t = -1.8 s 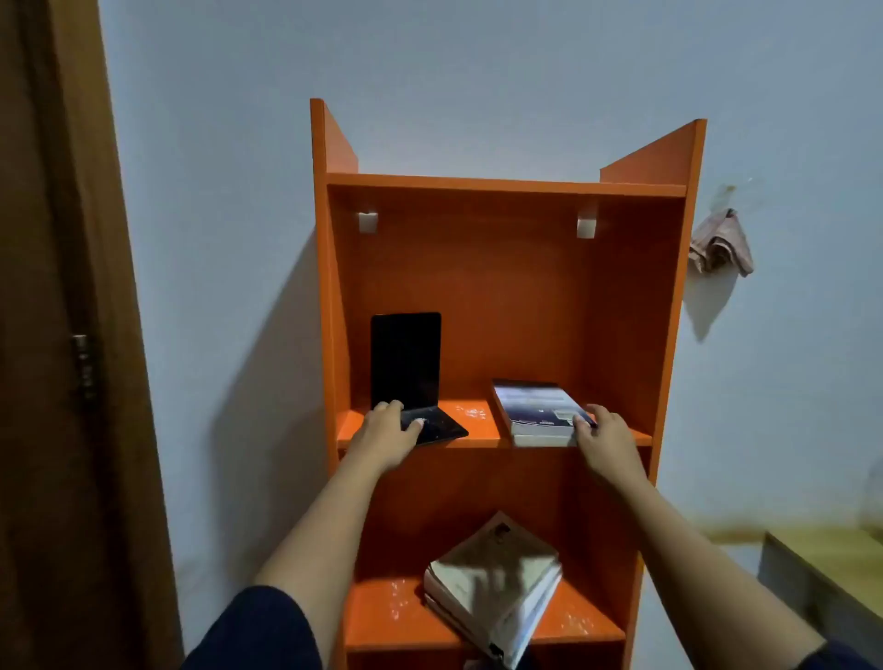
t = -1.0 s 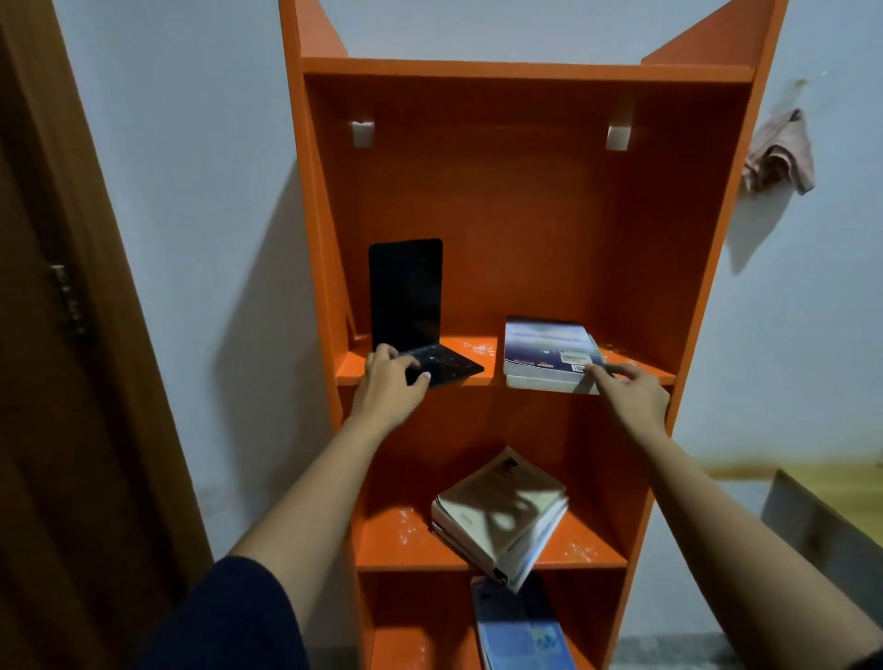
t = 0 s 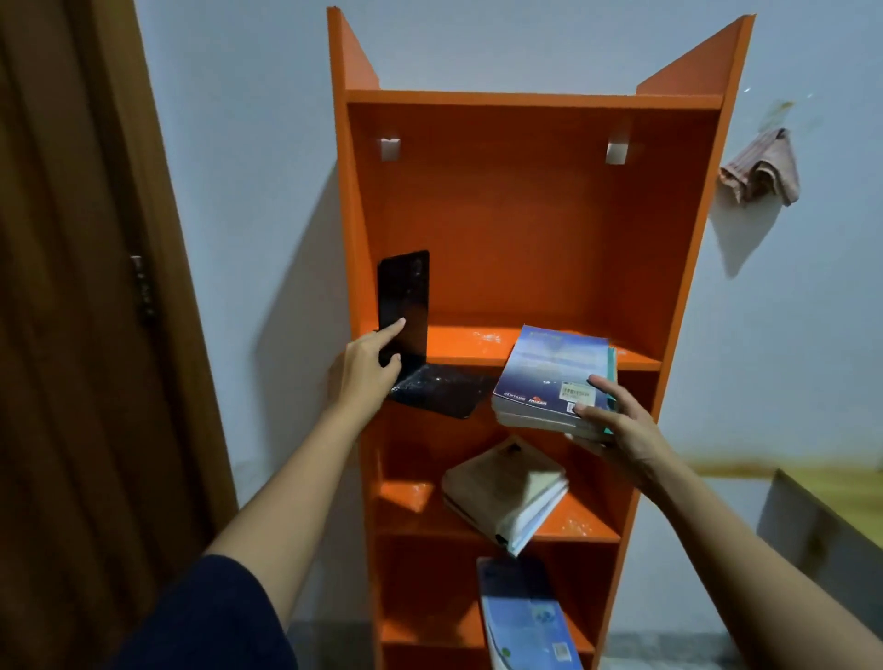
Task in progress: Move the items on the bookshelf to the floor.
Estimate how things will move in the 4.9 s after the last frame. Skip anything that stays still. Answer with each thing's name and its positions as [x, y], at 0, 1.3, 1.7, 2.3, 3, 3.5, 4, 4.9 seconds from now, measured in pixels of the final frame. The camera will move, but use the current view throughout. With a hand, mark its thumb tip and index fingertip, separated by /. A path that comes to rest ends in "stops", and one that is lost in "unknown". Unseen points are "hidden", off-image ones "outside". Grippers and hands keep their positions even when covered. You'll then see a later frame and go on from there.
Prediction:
black metal bookend: [413, 348] outside outside outside outside outside stops
purple-covered book stack: [555, 380] outside outside outside outside outside stops
left hand: [396, 354]/[402, 316] outside outside outside outside outside [479, 662]/[465, 644] outside/[478, 639]
right hand: [570, 411]/[579, 378] outside outside outside outside outside [537, 549]/[550, 532] [542, 528]/[558, 508]

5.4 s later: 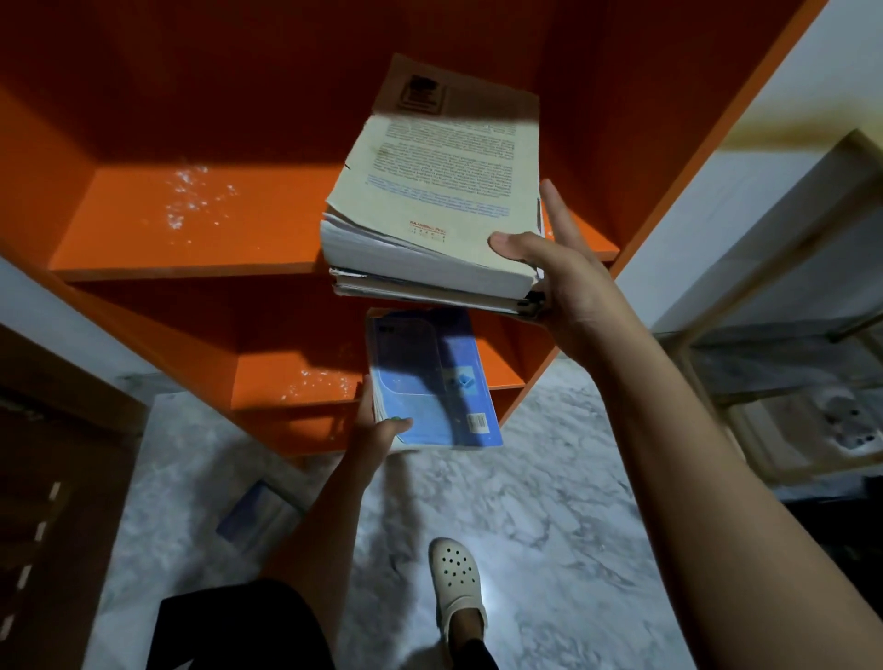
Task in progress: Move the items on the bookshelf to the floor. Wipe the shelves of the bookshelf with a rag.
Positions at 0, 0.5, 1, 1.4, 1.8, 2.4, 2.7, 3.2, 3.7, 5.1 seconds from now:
thick cream book stack: [436, 184] [442, 189] [232, 398] outside [166, 572] [252, 548] [265, 546] [275, 576] hidden hidden
light blue textbook: [432, 378] [424, 385] [232, 588] outside outside [122, 599] [172, 581] [235, 557] [262, 550] outside
left hand: [416, 421]/[378, 375] [395, 420]/[361, 372] [193, 584]/[171, 513] outside outside [82, 610]/[46, 595] [136, 585]/[104, 570] [210, 571]/[185, 557] [275, 578]/[239, 568] [491, 585]/[425, 438]
right hand: [486, 240]/[533, 177] [477, 240]/[506, 200] [259, 579]/[322, 461] outside/[50, 656] [206, 582]/[199, 542] [279, 548]/[270, 520] [299, 548]/[288, 523] [273, 536]/[271, 511] [296, 538]/[293, 495] [642, 582]/[640, 464]

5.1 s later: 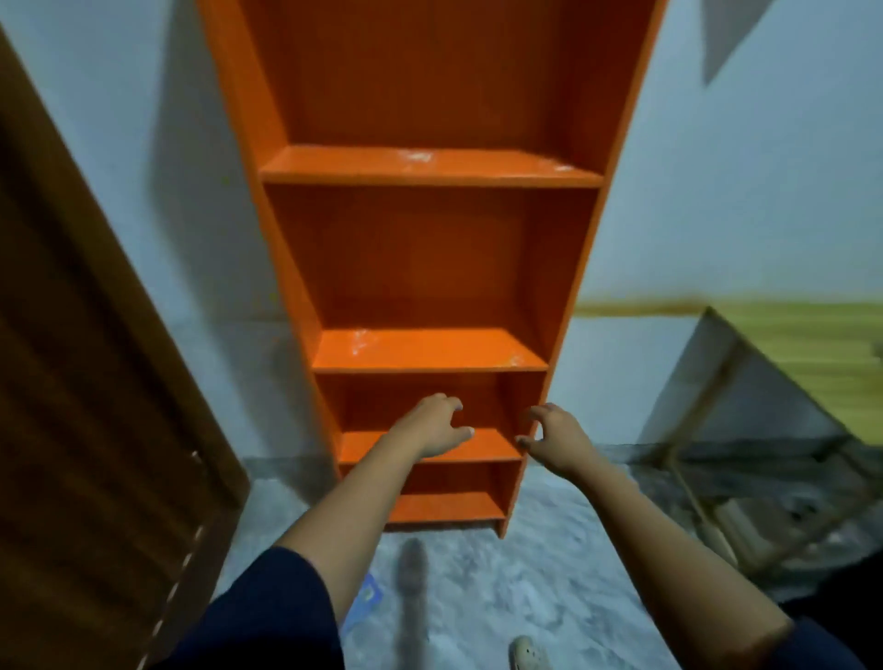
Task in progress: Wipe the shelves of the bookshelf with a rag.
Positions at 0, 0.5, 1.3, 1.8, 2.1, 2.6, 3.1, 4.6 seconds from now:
pink checkered rag: hidden outside outside outside outside [846, 37] [759, 91] [547, 84]
left hand: [473, 428]/[458, 405] [713, 213]/[691, 198] outside outside outside [854, 8]/outside [766, 59]/[789, 20] [531, 56]/[535, 20]
right hand: [515, 438]/[522, 416] [740, 256]/[741, 243] outside outside outside outside [798, 28]/[783, 27] [589, 28]/[584, 21]

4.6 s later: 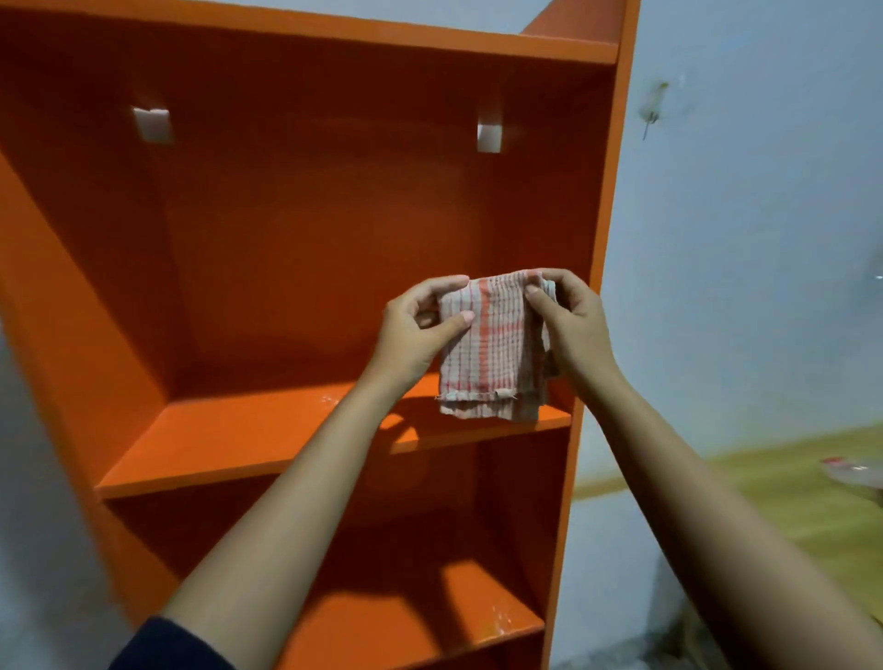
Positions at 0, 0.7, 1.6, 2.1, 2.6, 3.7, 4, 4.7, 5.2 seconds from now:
pink checkered rag: [494, 345] [491, 411] [469, 379] [423, 377] [374, 393] [256, 403] [228, 401] [205, 412] [187, 461]
left hand: [470, 317]/[468, 283] [484, 389]/[484, 370] [436, 389]/[431, 383] [358, 403]/[355, 400] [118, 350]/[45, 310] [54, 349]/outside [56, 349]/outside [97, 350]/[10, 302] [83, 358]/[6, 296]
right hand: [529, 287]/[522, 280] [506, 368]/[516, 339] [452, 372]/[451, 366] [389, 355]/[387, 357] [361, 387]/[333, 374] [232, 395]/[214, 378] [205, 398]/[173, 383] [171, 415]/[172, 410] [151, 460]/[134, 436]

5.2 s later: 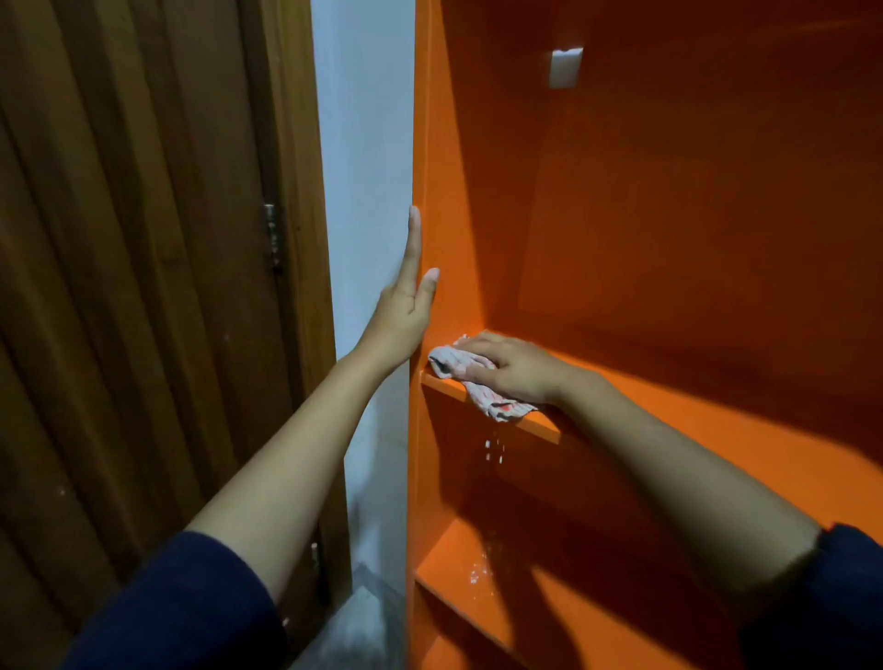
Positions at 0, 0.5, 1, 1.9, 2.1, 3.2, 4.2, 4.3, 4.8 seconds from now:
pink checkered rag: [477, 383] [502, 429] outside [548, 434] [515, 415] [477, 414] outside outside outside
left hand: [443, 269]/[418, 208] [426, 306]/[410, 248] [492, 382]/[492, 377] [434, 363]/[417, 319] [416, 352]/[402, 303] [415, 358]/[402, 309] [468, 578]/[472, 554] [459, 586]/[462, 564] [455, 582]/[447, 568]
right hand: [456, 369]/[452, 344] [490, 410]/[479, 389] outside [534, 395]/[547, 384] [501, 383]/[507, 368] [475, 423]/[458, 395] outside outside outside

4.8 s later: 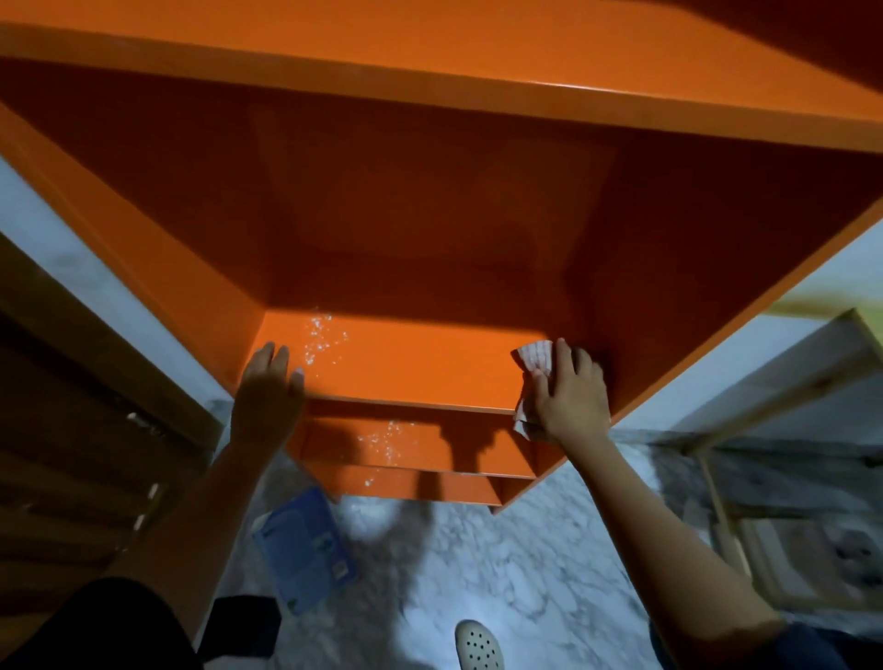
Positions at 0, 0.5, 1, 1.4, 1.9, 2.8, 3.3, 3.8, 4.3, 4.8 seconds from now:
pink checkered rag: [537, 384] [532, 368] [465, 332] [391, 308] [316, 300] [300, 369] [299, 403] [392, 480] [497, 452] [456, 402]
left hand: [290, 374]/[278, 366] [296, 350]/[289, 370] [298, 368]/[281, 359] [250, 364]/[211, 346] [215, 344]/[149, 316] [209, 341]/[181, 332] [205, 360]/[162, 319] [224, 379]/[178, 349] [338, 442]/[324, 424] [336, 440]/[323, 423]
right hand: [541, 368]/[564, 343] [531, 346]/[540, 328] [455, 304]/[450, 291] [379, 292]/[370, 279] [307, 292]/[290, 277] [287, 379]/[256, 370] [277, 399]/[263, 400] [397, 469]/[373, 453] [496, 445]/[500, 427] [441, 389]/[440, 372]

